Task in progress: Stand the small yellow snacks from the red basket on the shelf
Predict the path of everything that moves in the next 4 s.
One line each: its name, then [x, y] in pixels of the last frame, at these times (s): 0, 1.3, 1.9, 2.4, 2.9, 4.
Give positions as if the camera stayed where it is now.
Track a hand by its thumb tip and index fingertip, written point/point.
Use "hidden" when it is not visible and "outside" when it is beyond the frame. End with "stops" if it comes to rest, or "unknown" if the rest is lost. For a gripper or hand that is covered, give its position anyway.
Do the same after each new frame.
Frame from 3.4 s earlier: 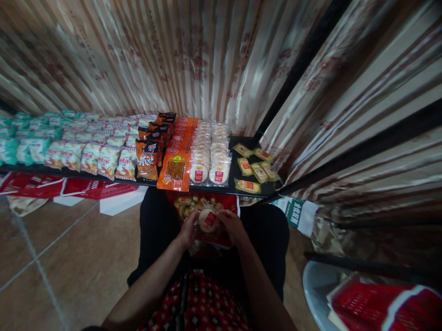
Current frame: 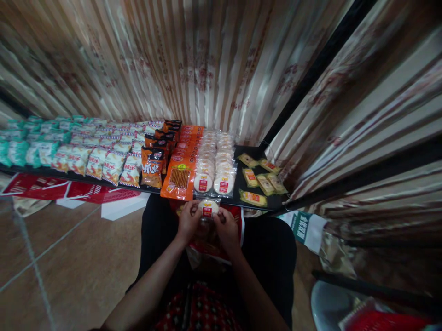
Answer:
round white rice cracker packet with red label: [208, 209] [206, 190] [205, 188] [204, 186] stops
left hand: [201, 210]/[201, 204] [202, 193]/[196, 180] [207, 196]/[204, 186] [207, 193]/[205, 184] stops
right hand: [215, 214]/[215, 209] [214, 196]/[215, 190] [220, 193]/[219, 184] [222, 189]/[223, 177] stops

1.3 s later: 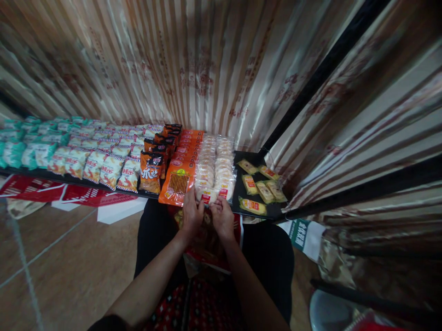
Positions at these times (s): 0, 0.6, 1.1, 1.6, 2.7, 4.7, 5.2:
left hand: [201, 200]/[196, 186] [206, 203]/[203, 192] [206, 199]/[204, 190] stops
right hand: [213, 203]/[214, 197] [219, 200]/[218, 191] [221, 196]/[222, 184] stops

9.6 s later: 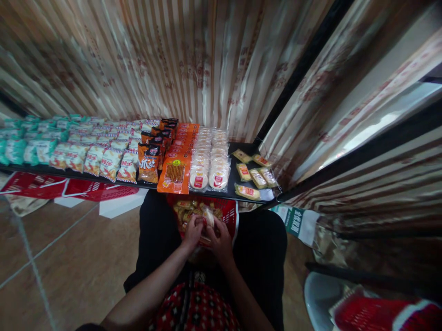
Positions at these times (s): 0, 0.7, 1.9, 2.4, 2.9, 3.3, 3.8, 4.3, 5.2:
round white rice cracker packet with red label: [208, 218] [209, 215] [215, 204] [219, 191] [218, 186] [219, 183] [220, 181] stops
right hand: [209, 227]/[210, 216] [214, 221]/[216, 215] [222, 208]/[225, 202] [224, 195]/[229, 188] [224, 189]/[228, 183] [224, 188]/[228, 182] [225, 185]/[229, 179] [225, 183]/[228, 178] [237, 166]/[235, 163]

